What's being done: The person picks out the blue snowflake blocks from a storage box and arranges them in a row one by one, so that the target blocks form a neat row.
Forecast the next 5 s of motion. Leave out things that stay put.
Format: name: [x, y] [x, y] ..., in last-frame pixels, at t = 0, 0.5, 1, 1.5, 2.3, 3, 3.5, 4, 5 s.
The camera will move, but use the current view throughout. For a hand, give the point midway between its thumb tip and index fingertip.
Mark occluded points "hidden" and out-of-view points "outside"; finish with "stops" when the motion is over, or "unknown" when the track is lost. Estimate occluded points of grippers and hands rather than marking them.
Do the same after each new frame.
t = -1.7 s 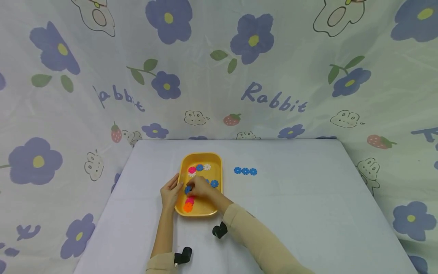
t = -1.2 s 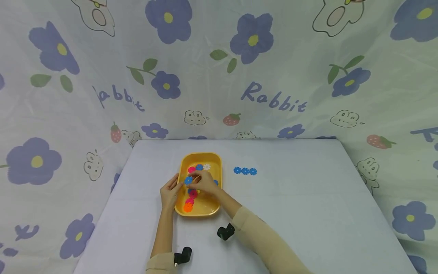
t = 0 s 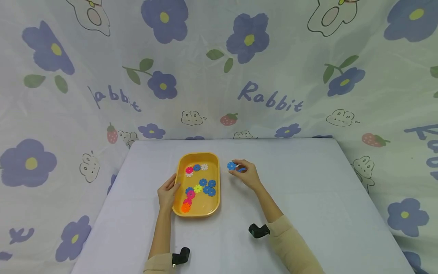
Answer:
blue snowflake block: [231, 166] [250, 163] [261, 167] [262, 172] [263, 172] [262, 171] [260, 171] stops
right hand: [227, 167] [246, 165] [257, 168] [259, 173] stops

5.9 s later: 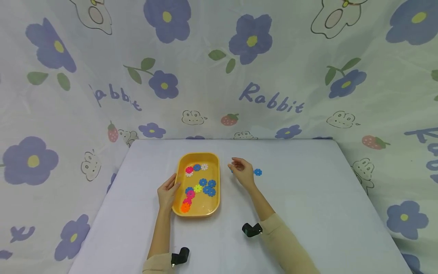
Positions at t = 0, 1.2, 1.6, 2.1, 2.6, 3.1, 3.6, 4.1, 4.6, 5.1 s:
blue snowflake block: [197, 167] [197, 167] [197, 168] [197, 171] [195, 169] [198, 169] [200, 166] [204, 165] [217, 167] [244, 168]
right hand: [227, 163] [194, 165] [191, 168] [190, 173] [187, 168] [188, 170] [192, 168] [196, 165] [210, 168] [237, 169]

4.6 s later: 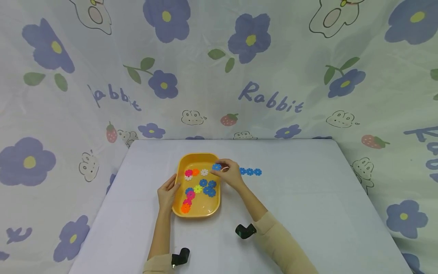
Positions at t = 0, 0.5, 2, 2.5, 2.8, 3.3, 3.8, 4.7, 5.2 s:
blue snowflake block: [217, 167] [243, 167] [271, 177] [268, 173] stops
right hand: [209, 168] [237, 168] [269, 178] [266, 174] [264, 174] [264, 173] [247, 168] [193, 174] [198, 184]

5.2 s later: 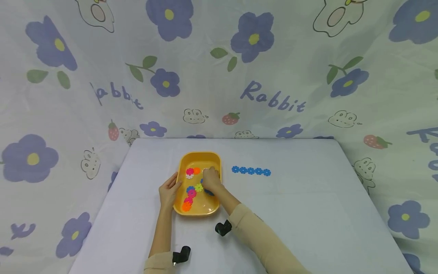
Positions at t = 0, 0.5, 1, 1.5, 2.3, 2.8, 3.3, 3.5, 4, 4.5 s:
blue snowflake block: [203, 181] [199, 182] [196, 174] [194, 171] [205, 168] [225, 166] [248, 165] [259, 165] [277, 169] [281, 172]
right hand: [199, 182] [194, 183] [188, 177] [187, 172] [198, 170] [219, 167] [244, 167] [254, 166] [274, 170] [278, 173]

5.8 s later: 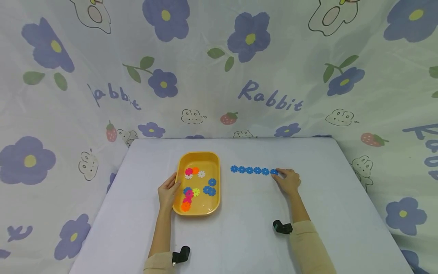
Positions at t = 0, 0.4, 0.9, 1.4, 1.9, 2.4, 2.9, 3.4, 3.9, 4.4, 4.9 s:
right hand: [273, 174] [272, 173] [272, 172] [267, 168] [224, 167] [189, 173] [178, 183] [181, 189] [180, 194] [182, 195] [181, 190]

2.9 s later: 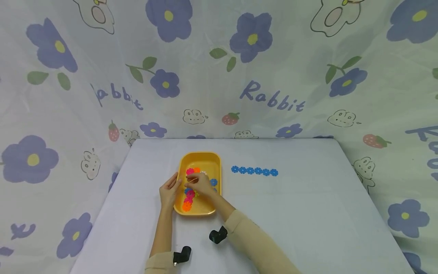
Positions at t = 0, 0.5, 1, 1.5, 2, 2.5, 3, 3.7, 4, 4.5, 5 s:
blue snowflake block: [188, 190] [188, 190] [188, 190] [189, 192] [190, 193] [190, 185] [189, 179] [191, 177] [191, 174] [194, 178] [194, 177]
pink snowflake block: [190, 194] [190, 194] [190, 195] [190, 194] [190, 187] [192, 181] [193, 176] [194, 173] [198, 169] [200, 172] [201, 173]
right hand: [180, 183] [182, 189] [181, 194] [183, 195] [183, 190] [186, 182] [188, 176] [190, 173] [192, 170] [193, 171] [188, 178]

